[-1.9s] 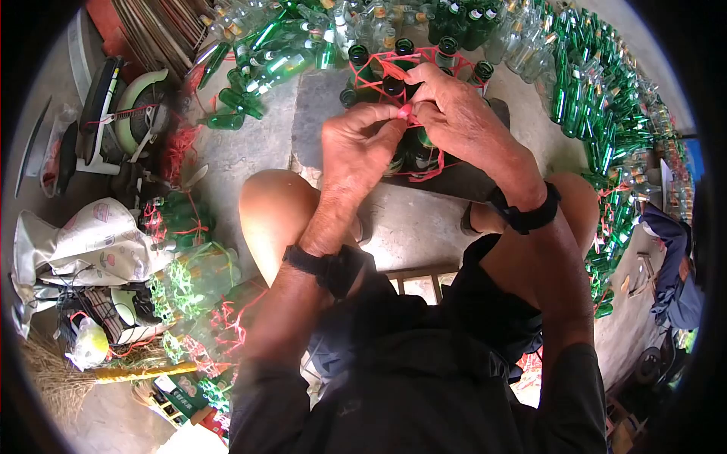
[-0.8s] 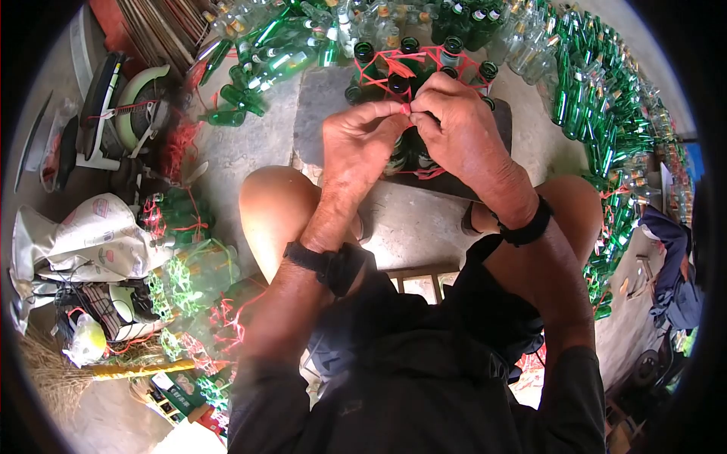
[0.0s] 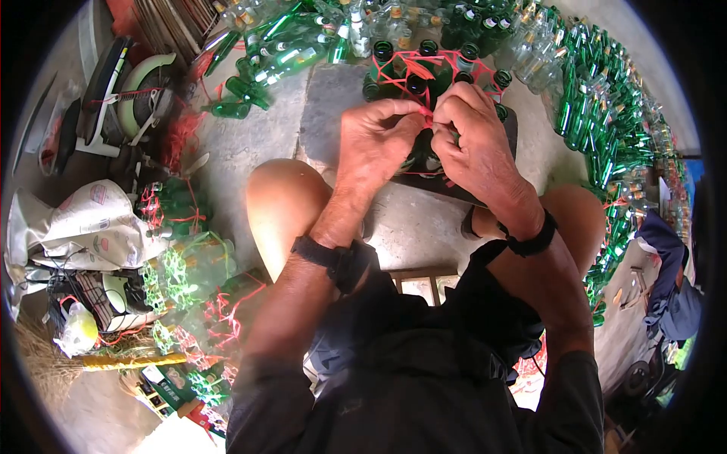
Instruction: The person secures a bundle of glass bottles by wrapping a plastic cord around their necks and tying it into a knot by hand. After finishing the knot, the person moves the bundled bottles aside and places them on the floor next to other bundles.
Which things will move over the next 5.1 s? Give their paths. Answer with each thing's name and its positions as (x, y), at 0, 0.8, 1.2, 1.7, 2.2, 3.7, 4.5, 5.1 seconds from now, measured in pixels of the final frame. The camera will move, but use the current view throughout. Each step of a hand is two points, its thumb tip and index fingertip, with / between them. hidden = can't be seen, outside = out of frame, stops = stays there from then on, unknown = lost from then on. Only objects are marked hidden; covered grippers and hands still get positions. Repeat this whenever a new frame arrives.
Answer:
red plastic cord: (428, 115) (429, 120) (427, 119) (434, 125) (436, 126) (446, 123) (441, 125) (428, 122)
left hand: (416, 117)/(422, 112) (419, 111)/(421, 109) (418, 115)/(424, 110) (419, 115)/(421, 110) (419, 115)/(423, 112) (406, 140)/(409, 133) (465, 198)/(467, 186) (378, 178)/(375, 165)
right hand: (447, 129)/(447, 123) (437, 139)/(446, 124) (438, 140)/(439, 133) (447, 173)/(448, 163) (445, 170)/(448, 162) (563, 255)/(566, 246) stops

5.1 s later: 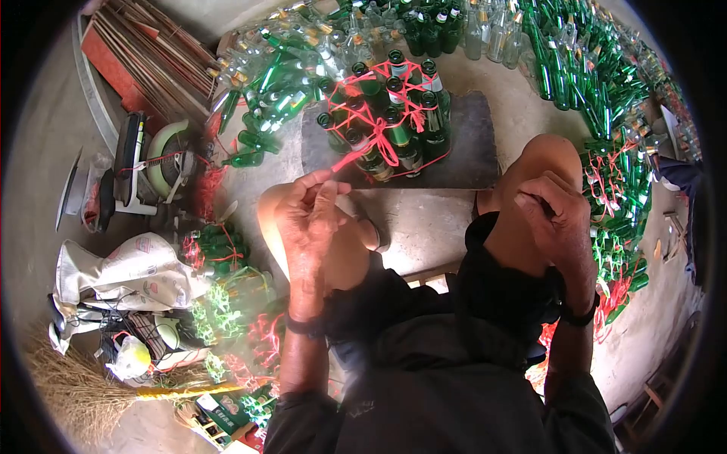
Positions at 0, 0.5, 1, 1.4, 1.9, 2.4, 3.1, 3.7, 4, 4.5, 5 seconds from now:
left hand: (330, 182)/(331, 173) (304, 189)/(300, 179) (318, 201)/(318, 190) (340, 194)/(341, 193) (351, 191)/(348, 192) (341, 193)/(341, 196) (319, 190)/(317, 189) (322, 190)/(317, 192) (318, 194)/(311, 193) (313, 198)/(304, 201) (315, 202)/(306, 203)
right hand: (525, 196)/(528, 193) (528, 198)/(531, 195) (532, 208)/(534, 205) (513, 241)/(518, 235) (522, 247)/(526, 240) (534, 241)/(538, 233) (534, 184)/(534, 176) (456, 103)/(437, 79) (397, 95)/(373, 72) (379, 104)/(345, 78) (370, 119)/(348, 83)

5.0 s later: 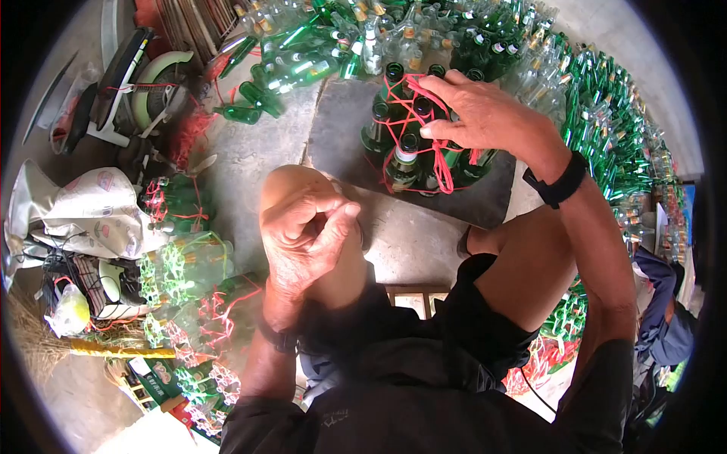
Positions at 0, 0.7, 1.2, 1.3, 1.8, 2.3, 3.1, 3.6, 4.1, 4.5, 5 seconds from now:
bundle of green glass bottles: (429, 132) (429, 132) (429, 132) (429, 132) (429, 132) (429, 132) (454, 141) (537, 144) (580, 163) (587, 173) (585, 181)
red plastic cord: (433, 136) (433, 136) (433, 136) (433, 136) (433, 136) (433, 136) (467, 142) (554, 141) (600, 161) (600, 170) (596, 180)
left hand: (354, 208)/(343, 206) (358, 209)/(346, 207) (351, 209)/(339, 207) (349, 209)/(338, 207) (348, 210)/(336, 209) (349, 211)/(336, 210) (340, 208)/(328, 212) (373, 203)/(362, 204) (363, 222)/(349, 209) (336, 231)/(324, 210) (305, 252)/(296, 221)
right hand: (432, 131)/(420, 81) (425, 128)/(419, 98) (425, 129)/(418, 94) (427, 133)/(417, 94) (429, 136)/(421, 94) (430, 134)/(421, 89) (476, 137)/(455, 110) (562, 143)/(551, 111) (604, 156)/(598, 134) (603, 167)/(601, 151) (600, 178)/(599, 161)

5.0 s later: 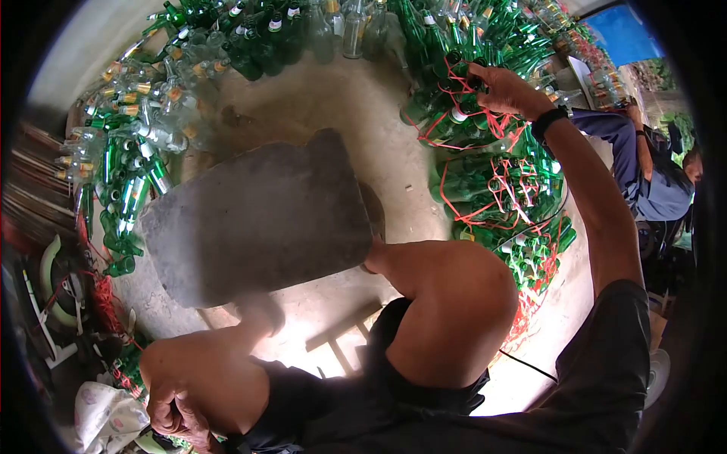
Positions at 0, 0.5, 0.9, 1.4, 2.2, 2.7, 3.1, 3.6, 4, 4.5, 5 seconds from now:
left hand: (215, 405)/(191, 392) (218, 425)/(192, 412) (222, 441)/(199, 432) (221, 436)/(189, 422) (207, 432)/(183, 419) (195, 411)/(179, 401) (184, 412)/(173, 401) (181, 399)/(185, 392) (175, 409)/(180, 397) (186, 404)/(192, 392) (186, 389)/(190, 378)
right hand: (481, 96)/(470, 73) (483, 108)/(474, 84) (480, 112)/(464, 86) (480, 114)/(462, 86) (485, 111)/(469, 93) (479, 112)/(466, 83) (479, 122)/(473, 104) (503, 275)/(482, 250) (499, 264)/(477, 244) (433, 374)/(475, 334) (397, 430)/(414, 393)

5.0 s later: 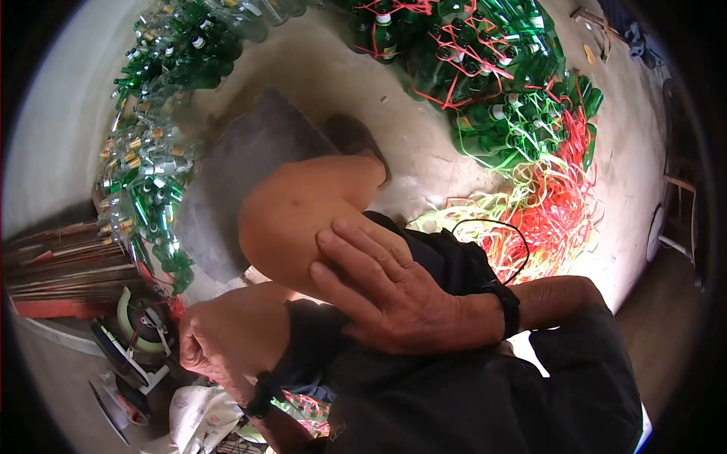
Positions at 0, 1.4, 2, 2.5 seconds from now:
left hand: (194, 321)/(202, 315) (196, 369)/(210, 370) (284, 369)/(278, 371) (328, 368)/(311, 364)
right hand: (362, 331)/(323, 267) (351, 230)/(323, 152) (329, 189)/(273, 148) (300, 193)/(262, 155)

